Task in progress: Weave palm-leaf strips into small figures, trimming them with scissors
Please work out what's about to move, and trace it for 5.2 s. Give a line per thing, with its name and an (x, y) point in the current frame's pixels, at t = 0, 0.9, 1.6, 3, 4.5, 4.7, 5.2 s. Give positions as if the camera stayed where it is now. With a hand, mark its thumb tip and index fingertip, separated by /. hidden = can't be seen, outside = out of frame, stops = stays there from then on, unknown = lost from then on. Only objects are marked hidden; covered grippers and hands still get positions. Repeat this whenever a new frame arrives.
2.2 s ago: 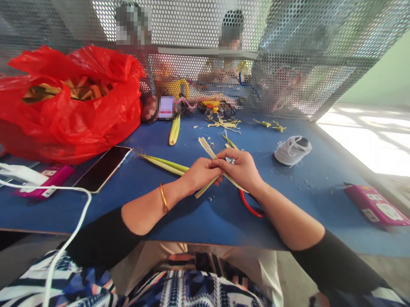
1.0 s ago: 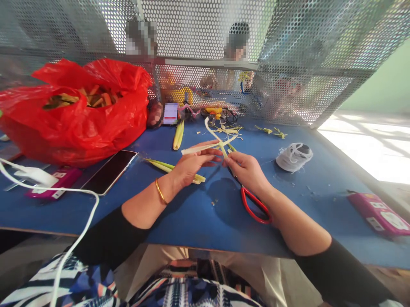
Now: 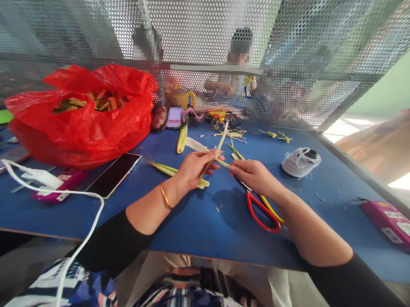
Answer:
woven palm-leaf strip figure: (216, 156) (231, 167) (223, 165) (227, 167) (229, 165) (228, 168) (229, 170)
left hand: (219, 151)/(221, 154) (246, 187)/(240, 194) (228, 163)/(232, 163) (232, 170)/(232, 162) (235, 176)/(233, 173) (231, 171)/(227, 165) (234, 173)/(227, 170)
right hand: (226, 167)/(234, 178) (224, 167)/(226, 169) (229, 169)/(228, 172) (231, 165)/(235, 170) (232, 165)/(236, 172) (231, 165)/(237, 173) (229, 165)/(225, 164)

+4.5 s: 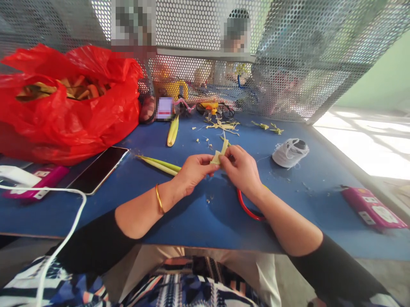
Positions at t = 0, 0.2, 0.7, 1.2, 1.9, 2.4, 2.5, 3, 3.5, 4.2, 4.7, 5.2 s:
woven palm-leaf strip figure: (220, 157) (219, 159) (219, 162) (216, 158) (217, 159) (218, 160) (218, 161) (218, 160) (222, 171) (224, 170) (207, 150) (210, 149)
left hand: (225, 168)/(223, 164) (222, 163)/(218, 157) (225, 164)/(217, 162) (215, 157)/(210, 153) (215, 159)/(211, 155) (219, 159)/(213, 158) (219, 160)/(214, 159) (220, 161)/(217, 161) (223, 173)/(222, 175) (238, 177)/(224, 184) (223, 153)/(216, 159) (221, 149)/(213, 159)
right hand: (223, 157)/(226, 163) (222, 156)/(228, 165) (220, 157)/(216, 156) (219, 158)/(226, 141) (222, 149)/(221, 150) (221, 155)/(222, 158) (221, 155)/(222, 158) (218, 155)/(221, 154) (218, 160)/(222, 164) (226, 147)/(228, 154) (207, 172)/(203, 173) (214, 167)/(210, 173)

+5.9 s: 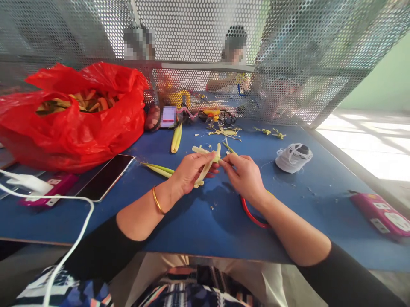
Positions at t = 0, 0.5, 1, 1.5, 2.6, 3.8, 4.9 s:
woven palm-leaf strip figure: (215, 159) (216, 161) (219, 171) (224, 184) (215, 156) (212, 159) (222, 172)
left hand: (221, 154)/(218, 163) (224, 161)/(216, 164) (225, 172)/(224, 177) (233, 182)/(229, 190) (223, 161)/(223, 156) (226, 160)/(214, 169) (227, 174)/(223, 181)
right hand: (221, 161)/(222, 169) (220, 160)/(224, 171) (222, 160)/(230, 170) (214, 170)/(220, 177) (211, 168)/(211, 172) (220, 165)/(223, 176) (226, 157)/(227, 165)

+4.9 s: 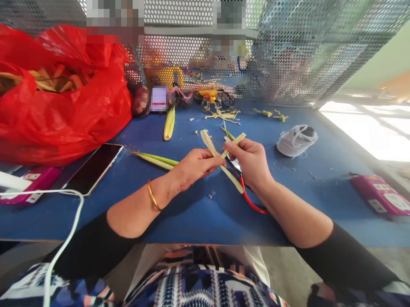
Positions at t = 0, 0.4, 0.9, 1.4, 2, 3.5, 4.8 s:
woven palm-leaf strip figure: (221, 159) (223, 170) (223, 170) (217, 153) (210, 146) (210, 144) (216, 155)
left hand: (227, 161)/(222, 169) (234, 166)/(228, 176) (235, 170)/(231, 179) (221, 150)/(226, 156) (211, 142)/(216, 145) (218, 147)/(215, 142) (225, 154)/(224, 157)
right hand: (225, 143)/(227, 152) (218, 147)/(219, 153) (218, 148)/(226, 159) (233, 129)/(232, 141) (213, 151)/(212, 154) (210, 154)/(213, 164) (224, 142)/(225, 140)

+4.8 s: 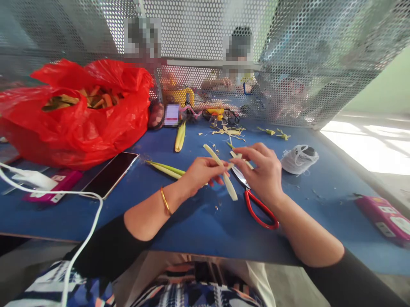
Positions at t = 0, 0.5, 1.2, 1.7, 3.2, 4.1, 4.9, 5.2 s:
left hand: (232, 167)/(230, 170) (230, 163)/(228, 171) (225, 159)/(227, 155) (227, 163)/(228, 158) (230, 172)/(233, 170) (227, 164)/(223, 163) (230, 167)/(226, 166) (233, 168)/(228, 168)
right hand: (232, 156)/(232, 154) (229, 164)/(227, 169) (221, 172)/(213, 172) (230, 161)/(231, 165) (231, 160)/(229, 166) (227, 164)/(224, 164) (228, 162)/(231, 167) (228, 164)/(229, 169)

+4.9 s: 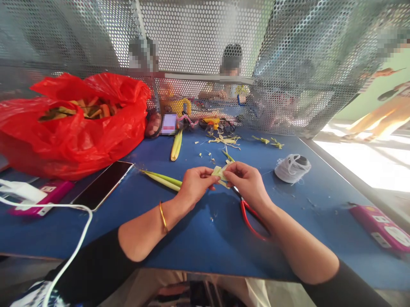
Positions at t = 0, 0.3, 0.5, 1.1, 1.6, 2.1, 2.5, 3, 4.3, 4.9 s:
woven palm-leaf strip figure: (220, 175) (219, 176) (219, 176) (218, 175) (219, 174) (220, 174) (221, 177) (227, 188) (211, 166) (214, 165)
left hand: (225, 178)/(221, 177) (227, 179)/(222, 178) (227, 180)/(222, 179) (230, 180)/(220, 177) (232, 180)/(219, 177) (228, 179)/(220, 176) (229, 181)/(223, 180) (225, 191)/(226, 190) (223, 166)/(221, 168) (222, 166)/(221, 169)
right hand: (223, 173)/(225, 177) (223, 174)/(224, 179) (222, 175)/(224, 180) (220, 171)/(225, 174) (222, 174)/(224, 176) (223, 171)/(223, 173) (221, 174)/(225, 176) (222, 176)/(225, 182) (208, 184)/(206, 187) (214, 185)/(219, 195)

